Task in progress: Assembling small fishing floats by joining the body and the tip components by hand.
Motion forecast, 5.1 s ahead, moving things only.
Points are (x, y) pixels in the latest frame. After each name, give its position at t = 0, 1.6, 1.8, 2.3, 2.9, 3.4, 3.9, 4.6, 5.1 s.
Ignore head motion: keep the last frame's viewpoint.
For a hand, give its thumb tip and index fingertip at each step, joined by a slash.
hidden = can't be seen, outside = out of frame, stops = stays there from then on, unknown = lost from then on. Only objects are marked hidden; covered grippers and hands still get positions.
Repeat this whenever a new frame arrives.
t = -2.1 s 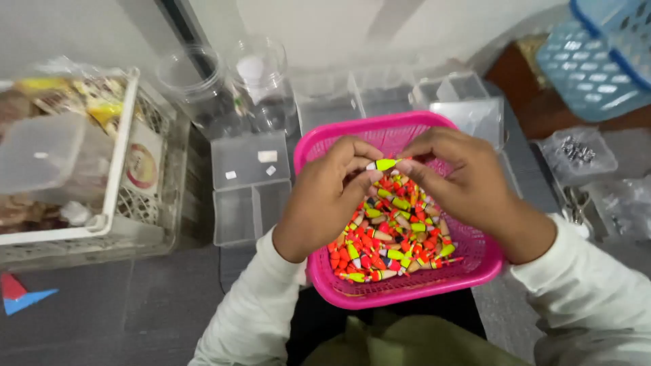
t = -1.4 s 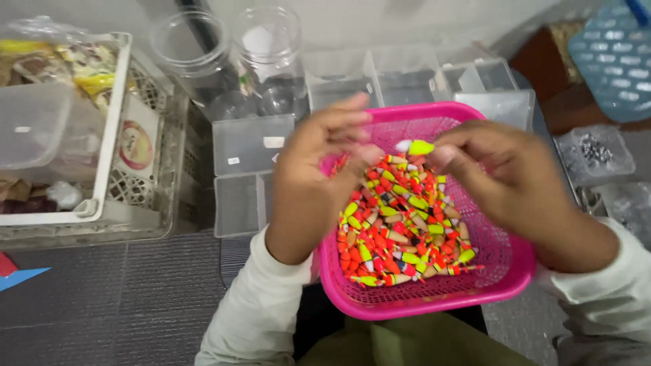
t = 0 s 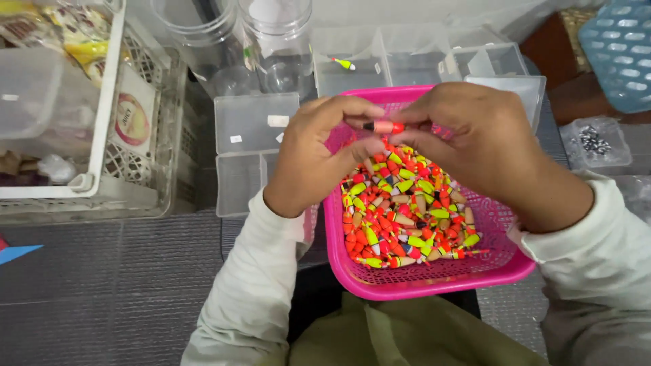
pink float with black end: (384, 127) (387, 113) (389, 116) (347, 92) (296, 64) stops
beige float with orange top: hidden hidden hidden hidden hidden hidden (382, 124) (382, 125) (212, 28)
left hand: (385, 143)/(382, 117) (370, 122)/(365, 115) (371, 128)/(360, 123) (297, 86)/(301, 72) (325, 115)/(330, 99) (372, 143)/(369, 125) (329, 123)/(337, 131) (345, 121)/(344, 133) (183, 41)/(188, 54)
right hand: (389, 140)/(389, 122) (394, 110)/(402, 115) (393, 112)/(401, 121) unknown

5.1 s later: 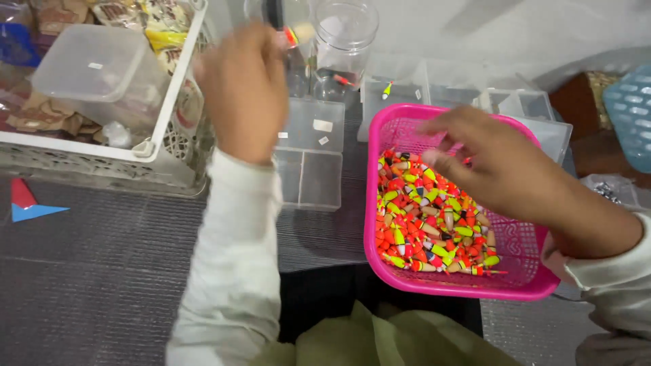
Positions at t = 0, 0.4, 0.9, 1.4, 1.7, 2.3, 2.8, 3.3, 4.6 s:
beige float with orange top: (295, 37) (308, 95) stops
yellow and white float: hidden hidden hidden (463, 155) (470, 144) (452, 148) (442, 76) hidden (390, 101)
clear plastic jar: (287, 51) (291, 50) (295, 52) (322, 45) stops
left hand: (276, 43)/(278, 54) (286, 14)/(272, 18) (298, 29)/(280, 28) (470, 175)/(463, 144) (461, 142)/(453, 139) (442, 142)/(441, 149) (400, 127)/(417, 92) (384, 135)/(409, 90) (423, 126)/(410, 147)
right hand: (428, 158)/(418, 135) (432, 236)/(407, 199) (437, 221)/(441, 218) (470, 166)/(466, 143) (473, 154)/(480, 137) (465, 144)/(461, 152) (461, 73)/(457, 72) (442, 79)/(452, 89) (438, 122)/(447, 101)

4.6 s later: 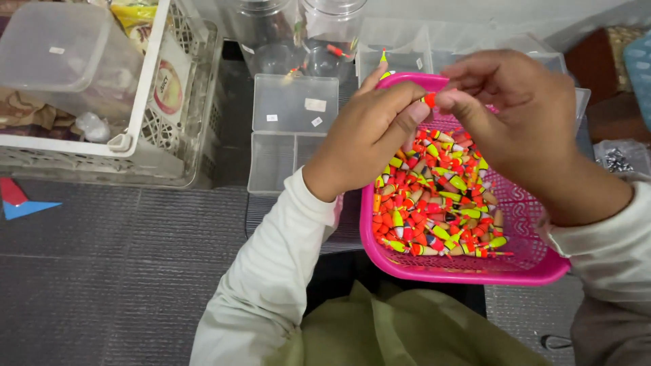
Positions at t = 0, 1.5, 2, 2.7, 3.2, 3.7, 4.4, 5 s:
beige float with orange top: (426, 101) hidden hidden (266, 57) stops
beige float with orange top: hidden hidden hidden hidden (420, 110) (415, 126) (412, 132) (421, 131)
clear plastic jar: (269, 33) (269, 20) (278, 13) (296, 23) stops
left hand: (422, 104)/(408, 128) (207, 11)/(238, 5) (227, 9)/(240, 4) (391, 105)/(392, 61) (464, 142)/(468, 118) (453, 156)/(458, 154) (448, 161)/(454, 151) (458, 165)/(455, 137)

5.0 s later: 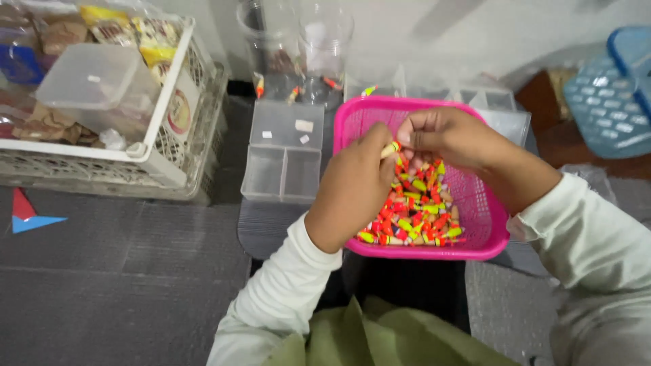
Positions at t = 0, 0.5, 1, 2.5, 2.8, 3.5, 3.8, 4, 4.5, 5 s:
beige float with orange top: (391, 149) (290, 4) (288, 91) stops
pink float with black end: hidden hidden hidden hidden hidden (364, 141) (346, 141) (343, 142) (314, 149) (282, 131)
left hand: (398, 157)/(396, 136) (428, 185)/(413, 175) (394, 142)/(397, 143) (402, 151)/(403, 139) (401, 149)/(404, 136) (410, 148)/(405, 145) (403, 153)/(399, 146) (402, 153)/(398, 148) (391, 158)/(390, 145) (375, 147)/(365, 136)
right hand: (399, 141)/(401, 148) outside/(304, 5) (400, 100)/(417, 117) (409, 192)/(406, 180) (405, 168)/(403, 162) (418, 136)/(428, 137) (413, 139)/(429, 142) (413, 141)/(430, 144) (596, 318)/(590, 318) (543, 241)/(550, 235)

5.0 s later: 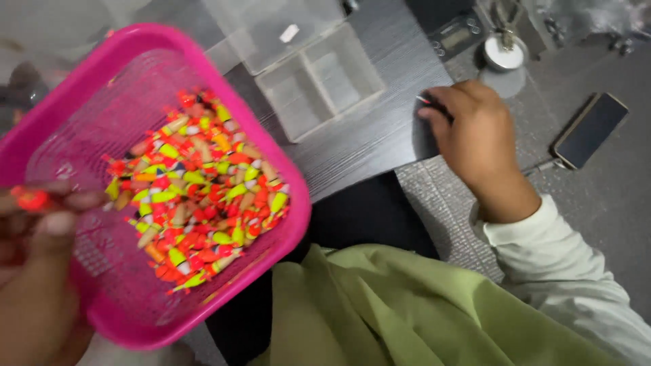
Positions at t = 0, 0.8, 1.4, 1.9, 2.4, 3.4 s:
pink float with black end: (37, 201) (190, 174) (214, 177) (118, 145) (22, 112) (22, 112)
left hand: (68, 213)/(53, 198) (101, 243)/(84, 246) (114, 244)/(99, 254) (83, 239)/(83, 234) outside outside
right hand: (423, 110)/(430, 96) (164, 211)/(136, 178) (159, 224)/(166, 219) unknown

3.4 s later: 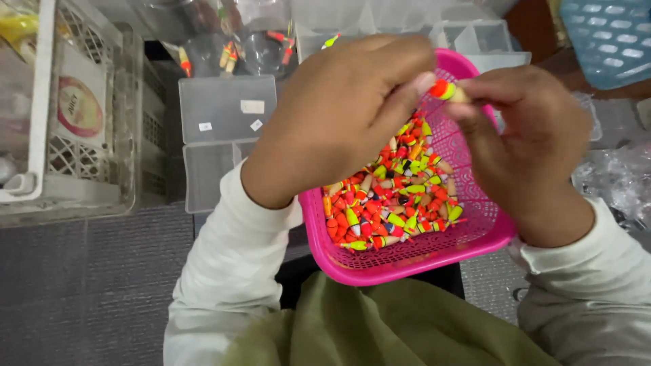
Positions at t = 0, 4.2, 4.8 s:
beige float with orange top: (450, 93) (396, 29) hidden
left hand: (423, 77)/(399, 92) outside/(357, 42) (390, 52)/(348, 7)
right hand: (446, 100)/(466, 90) (410, 4)/(416, 63) unknown

